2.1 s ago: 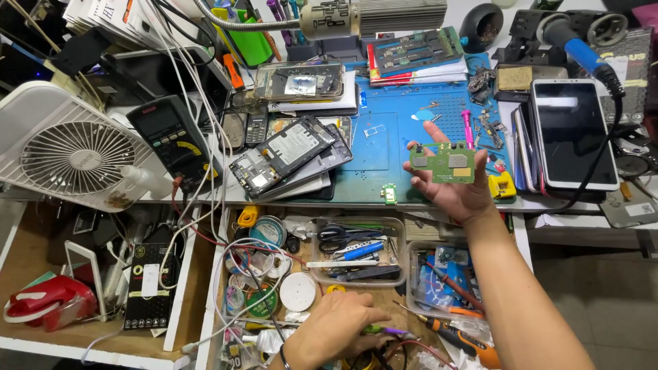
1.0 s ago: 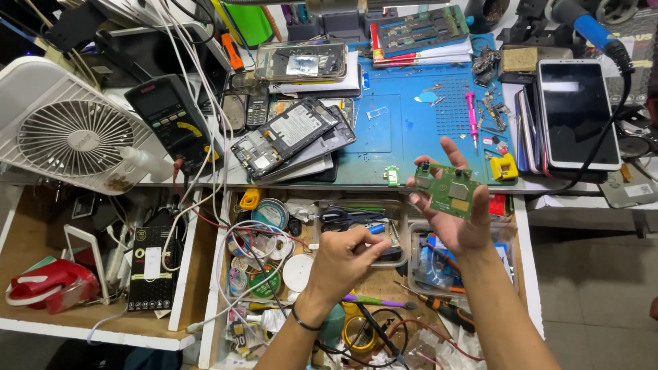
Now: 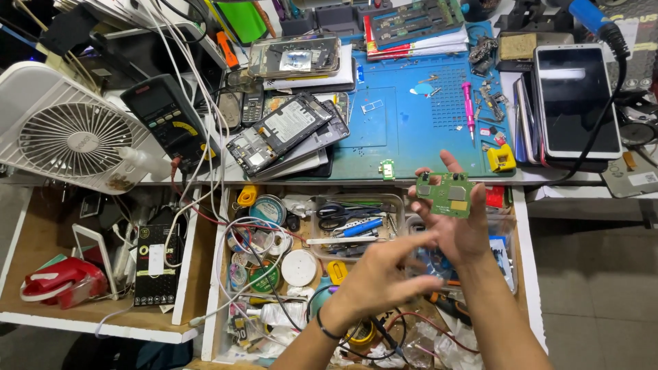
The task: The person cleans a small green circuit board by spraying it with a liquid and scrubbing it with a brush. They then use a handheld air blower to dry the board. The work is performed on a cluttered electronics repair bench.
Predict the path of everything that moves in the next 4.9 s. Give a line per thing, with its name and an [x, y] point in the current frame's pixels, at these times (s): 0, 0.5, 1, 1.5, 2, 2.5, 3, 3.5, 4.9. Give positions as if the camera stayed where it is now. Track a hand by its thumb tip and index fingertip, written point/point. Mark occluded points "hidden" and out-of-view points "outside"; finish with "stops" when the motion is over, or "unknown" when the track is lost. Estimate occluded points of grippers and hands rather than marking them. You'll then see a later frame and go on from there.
large green circuit board: [445, 193] [448, 183] [421, 168] [443, 187] [457, 185] [454, 201] [447, 202] [421, 185] [427, 216]
left hand: [444, 290]/[443, 236] [446, 213]/[444, 202] [386, 177]/[384, 171] [405, 186]/[404, 181] [414, 190]/[407, 178] [442, 224]/[416, 154] [430, 222]/[427, 174] [414, 209]/[394, 161] [371, 196]/[432, 245]
right hand: [487, 188]/[444, 157] [444, 190]/[477, 148] [507, 180]/[486, 146] [507, 193]/[438, 157] [514, 203]/[458, 150] [519, 215]/[440, 156] [513, 202]/[427, 157] [485, 204]/[456, 145] [485, 216]/[426, 165]

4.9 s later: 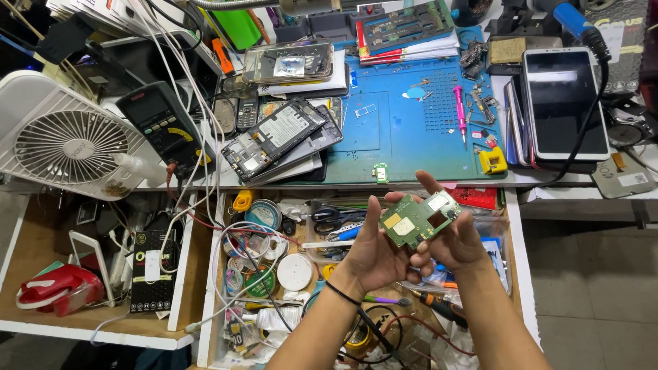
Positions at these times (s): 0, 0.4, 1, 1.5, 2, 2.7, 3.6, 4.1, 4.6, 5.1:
large green circuit board: [419, 218] [433, 198] [430, 195] [408, 171] [435, 173] stops
small green circuit board: [380, 173] [380, 173] [380, 173] hidden hidden [383, 169] [401, 185] [403, 187] [408, 192] [412, 203]
left hand: [365, 199]/[426, 247] [357, 190]/[402, 202] [418, 221]/[390, 156] [399, 194]/[380, 138] [420, 202]/[428, 140] [382, 183]/[382, 158] [393, 198]/[414, 177] [409, 201]/[406, 168] [409, 204]/[410, 172] [407, 214]/[428, 184]
right hand: [475, 217]/[418, 168] [479, 210]/[450, 159] [460, 213]/[444, 161] [480, 183]/[496, 150] [493, 181]/[512, 160] [484, 181]/[498, 162] [392, 215]/[423, 164] [400, 214]/[413, 170] [427, 199]/[409, 178] [427, 200]/[406, 195]

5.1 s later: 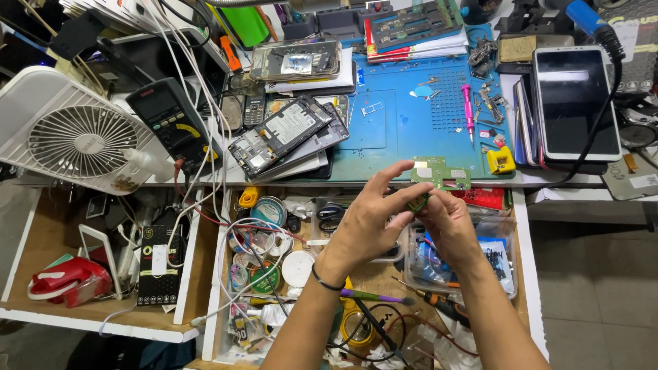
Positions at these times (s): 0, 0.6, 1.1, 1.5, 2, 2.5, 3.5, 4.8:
small green circuit board: [417, 202] [424, 208] [432, 191] [430, 194] [431, 197] [432, 195] [441, 198] [388, 166]
left hand: [412, 214]/[433, 184] [415, 220]/[440, 190] [427, 220]/[395, 149] [430, 214]/[418, 172] [428, 207]/[424, 188] [426, 204]/[423, 184] [396, 212]/[398, 188] [156, 158]/[137, 147]
right hand: [433, 200]/[411, 195] [445, 199]/[413, 181] [446, 203]/[433, 166] [449, 202]/[431, 167] [462, 200]/[431, 171] [460, 193]/[428, 170] [465, 200]/[437, 168] [403, 166]/[392, 149]

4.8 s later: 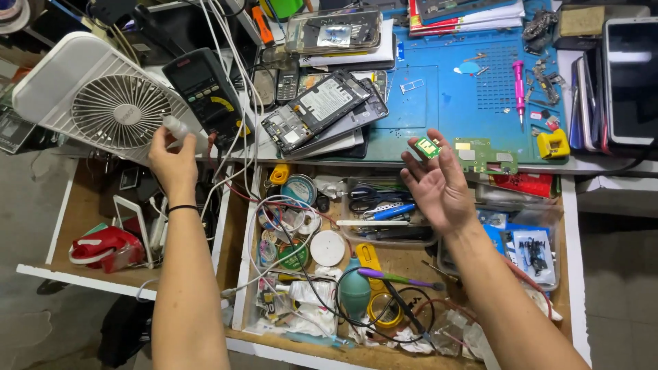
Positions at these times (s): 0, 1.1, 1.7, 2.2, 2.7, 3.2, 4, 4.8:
small green circuit board: [428, 148] [443, 187] [465, 182] [449, 184] [439, 185] [429, 188] [434, 182] [432, 183]
purple and green toothbrush: [399, 279] [399, 279] [401, 270] [400, 166] [425, 180] [426, 176] [424, 191] [424, 189]
translucent plastic squeeze bottle: [187, 137] [441, 232] [455, 226] [442, 225] [438, 230] [433, 229] [385, 152] [396, 147]
left hand: [189, 133]/[171, 122] [453, 247]/[444, 211] [390, 276]/[382, 276] [392, 186]/[392, 170] [416, 214]/[421, 187] [445, 242]/[433, 210] [375, 168]/[380, 140] [378, 158]/[392, 134]
right hand: [446, 149]/[432, 131] [465, 186]/[457, 164] [489, 183]/[480, 159] [471, 182]/[463, 163] [455, 182]/[451, 162] [446, 183]/[442, 168] [454, 180]/[450, 161] [451, 180]/[450, 161]

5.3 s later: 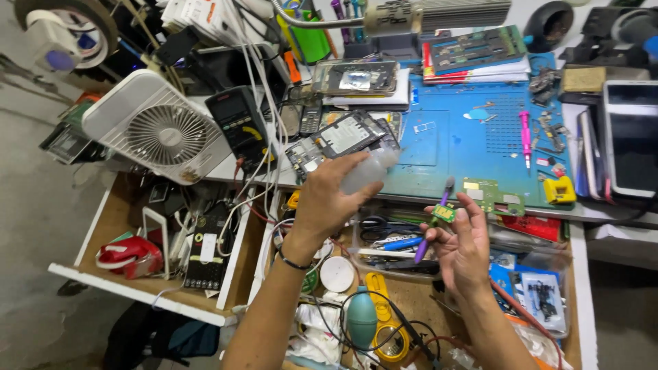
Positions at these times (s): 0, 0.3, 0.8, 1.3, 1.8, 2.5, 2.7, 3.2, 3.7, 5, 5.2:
small green circuit board: [444, 214] [438, 215] [442, 214] [441, 219] [460, 214] [476, 212] stops
purple and green toothbrush: [434, 222] [429, 222] [430, 221] [424, 225] [420, 199] [436, 223] [441, 232] [442, 235] [446, 242] [424, 224] [426, 218]
translucent plastic squeeze bottle: [368, 172] [197, 164] [214, 160] [220, 162] stops
left hand: [383, 189]/[369, 158] [212, 165]/[188, 160] [221, 161]/[203, 154] [336, 213]/[343, 213] [414, 218]/[422, 202] [423, 239]/[433, 216] [430, 246]/[439, 222] [429, 249]/[437, 226] [433, 257]/[441, 233] [413, 244]/[416, 219] [417, 236]/[421, 212]
right hand: [463, 213]/[463, 196] [457, 214]/[457, 195] [461, 212]/[459, 194] [463, 218]/[455, 195] [482, 218]/[473, 192] [492, 219]/[480, 191] [496, 221]/[482, 192] [495, 219]/[479, 193] [495, 224]/[479, 195] stops

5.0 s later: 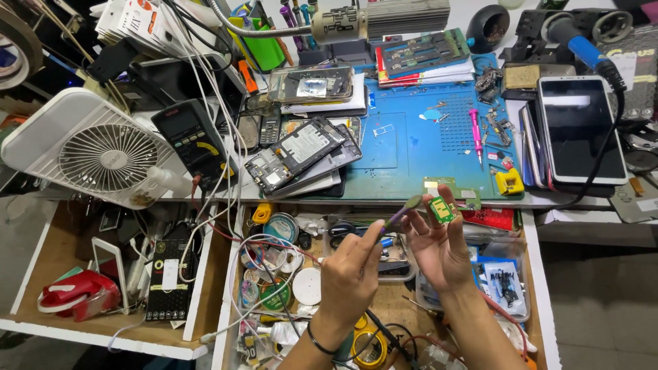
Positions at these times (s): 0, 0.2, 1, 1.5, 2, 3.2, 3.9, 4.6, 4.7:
small green circuit board: [441, 210] [437, 209] [439, 209] [446, 210] [445, 210] [413, 216] [412, 217] [434, 210] [440, 208]
purple and green toothbrush: [388, 225] [389, 218] [405, 236] [407, 238] [392, 224] [410, 221] [378, 195] [371, 192] [371, 193]
left hand: [379, 246]/[379, 221] [382, 238]/[383, 213] [395, 253]/[399, 229] [397, 253]/[401, 229] [381, 245]/[380, 221] [424, 236]/[411, 217] [400, 212]/[399, 213] [363, 198]/[383, 201] [361, 209]/[377, 202]
right hand: [457, 219]/[442, 189] [453, 218]/[439, 189] [454, 220]/[438, 191] [460, 220]/[439, 189] [460, 218]/[441, 189] [425, 226]/[423, 192] [437, 220]/[421, 186] [448, 223]/[443, 186] [454, 219]/[448, 185]

